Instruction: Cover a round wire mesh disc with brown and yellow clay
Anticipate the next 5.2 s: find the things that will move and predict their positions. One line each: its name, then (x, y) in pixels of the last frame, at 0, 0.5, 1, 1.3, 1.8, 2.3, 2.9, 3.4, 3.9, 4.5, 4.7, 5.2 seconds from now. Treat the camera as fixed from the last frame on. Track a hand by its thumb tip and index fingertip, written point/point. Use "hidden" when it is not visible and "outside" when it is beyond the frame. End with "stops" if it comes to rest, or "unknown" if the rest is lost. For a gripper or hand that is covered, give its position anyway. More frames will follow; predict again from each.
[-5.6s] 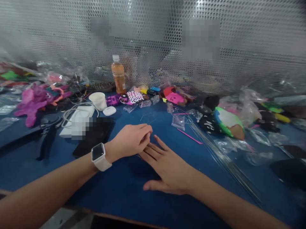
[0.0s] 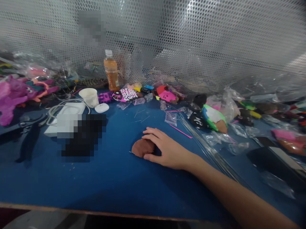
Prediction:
brown clay-covered mesh disc: (142, 148) (142, 148) (142, 148) (142, 148) (142, 148) (142, 148) hidden hidden hidden (155, 146) (158, 141) (160, 145)
right hand: (144, 159)/(141, 138) (145, 160)/(141, 139) (144, 159)/(141, 138) (144, 159)/(141, 138) (144, 159)/(141, 138) (140, 165)/(137, 134) (131, 172)/(125, 143) (132, 175)/(125, 144) unknown

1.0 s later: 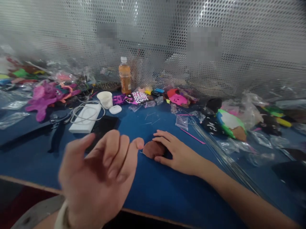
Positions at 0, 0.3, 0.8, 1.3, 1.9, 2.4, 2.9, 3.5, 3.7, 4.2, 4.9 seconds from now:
brown clay-covered mesh disc: (154, 149) (154, 149) (154, 149) (154, 149) hidden hidden hidden (167, 148) (170, 143) (172, 148) (173, 148)
right hand: (155, 161)/(151, 140) (155, 161)/(151, 140) (155, 161)/(151, 140) (151, 166)/(148, 136) (142, 172)/(136, 144) (144, 175)/(137, 145) unknown

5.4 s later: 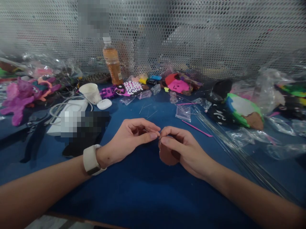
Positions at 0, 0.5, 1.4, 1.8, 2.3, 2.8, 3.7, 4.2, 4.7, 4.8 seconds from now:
brown clay-covered mesh disc: (169, 151) (169, 151) (169, 152) (169, 152) (169, 152) (170, 153) (175, 163) stops
left hand: (159, 136)/(160, 131) (160, 137)/(161, 132) (159, 137)/(161, 131) (159, 137)/(161, 131) (160, 138)/(161, 131) (160, 139)/(162, 131) (164, 153)/(161, 141) (163, 155)/(162, 143) stops
right hand: (159, 139)/(162, 141) (161, 139)/(163, 142) (159, 138)/(162, 143) (160, 139)/(162, 143) (161, 141)/(163, 144) (161, 144)/(163, 147) (165, 149)/(162, 148) (164, 150)/(160, 148) (164, 150)/(162, 150) (164, 150)/(162, 150)

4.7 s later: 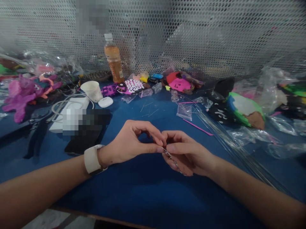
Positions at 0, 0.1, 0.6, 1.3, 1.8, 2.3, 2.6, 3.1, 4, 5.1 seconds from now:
brown clay-covered mesh disc: (176, 161) (177, 161) (177, 160) (177, 161) (177, 164) (171, 146) (166, 137) (163, 139) (160, 125) (163, 131)
left hand: (166, 153)/(165, 142) (166, 153)/(165, 143) (166, 151)/(166, 140) (165, 151)/(166, 137) (163, 140)/(162, 132) (145, 129)/(135, 136) (159, 128)/(151, 135) (162, 136)/(159, 139) (157, 125)/(152, 135) (153, 125)/(163, 128)
right hand: (166, 148)/(163, 147) (166, 148)/(164, 148) (167, 147)/(165, 146) (168, 149)/(165, 147) (167, 152)/(166, 150) (166, 137)/(164, 131) (164, 131)/(165, 124) (163, 133)/(163, 131) (167, 128)/(163, 130) (175, 128)/(164, 126)

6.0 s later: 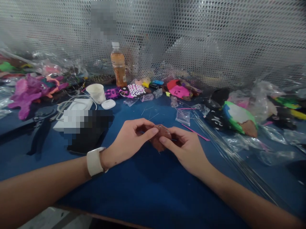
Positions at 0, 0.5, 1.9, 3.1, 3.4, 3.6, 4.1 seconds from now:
brown clay-covered mesh disc: (161, 137) (162, 142) (162, 143) (160, 139) (161, 155) (131, 226) (135, 213)
left hand: (160, 129)/(160, 131) (160, 132)/(161, 132) (161, 133)/(161, 136) (161, 134)/(159, 138) (153, 122)/(171, 137) (186, 173)/(202, 179) (182, 180)/(175, 170)
right hand: (160, 138)/(159, 135) (167, 133)/(163, 131) (162, 133)/(161, 139) (160, 138)/(159, 134) (163, 159)/(161, 154) (149, 227)/(137, 224) (148, 211)/(137, 209)

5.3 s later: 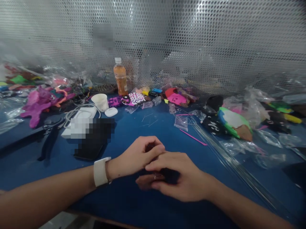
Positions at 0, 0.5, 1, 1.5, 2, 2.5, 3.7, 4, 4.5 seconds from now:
brown clay-covered mesh disc: (149, 181) (161, 176) hidden hidden hidden (156, 165) stops
yellow clay packet: (145, 92) (145, 92) (145, 92) (145, 92) (144, 90) (151, 87) (152, 127) (151, 128) (153, 132)
left hand: (168, 147)/(165, 154) (166, 170)/(172, 158) (166, 191)/(174, 179) (168, 187)/(175, 164) (167, 187)/(175, 159) (156, 135)/(158, 126) (151, 129)/(149, 135) (151, 128)/(148, 135) (149, 130)/(148, 134)
right hand: (154, 183)/(147, 174) outside (166, 115)/(159, 108) (145, 92)/(147, 89) (142, 93)/(145, 89) (149, 88)/(150, 88) (151, 135)/(153, 126) (149, 138)/(150, 128) (150, 140)/(150, 130)

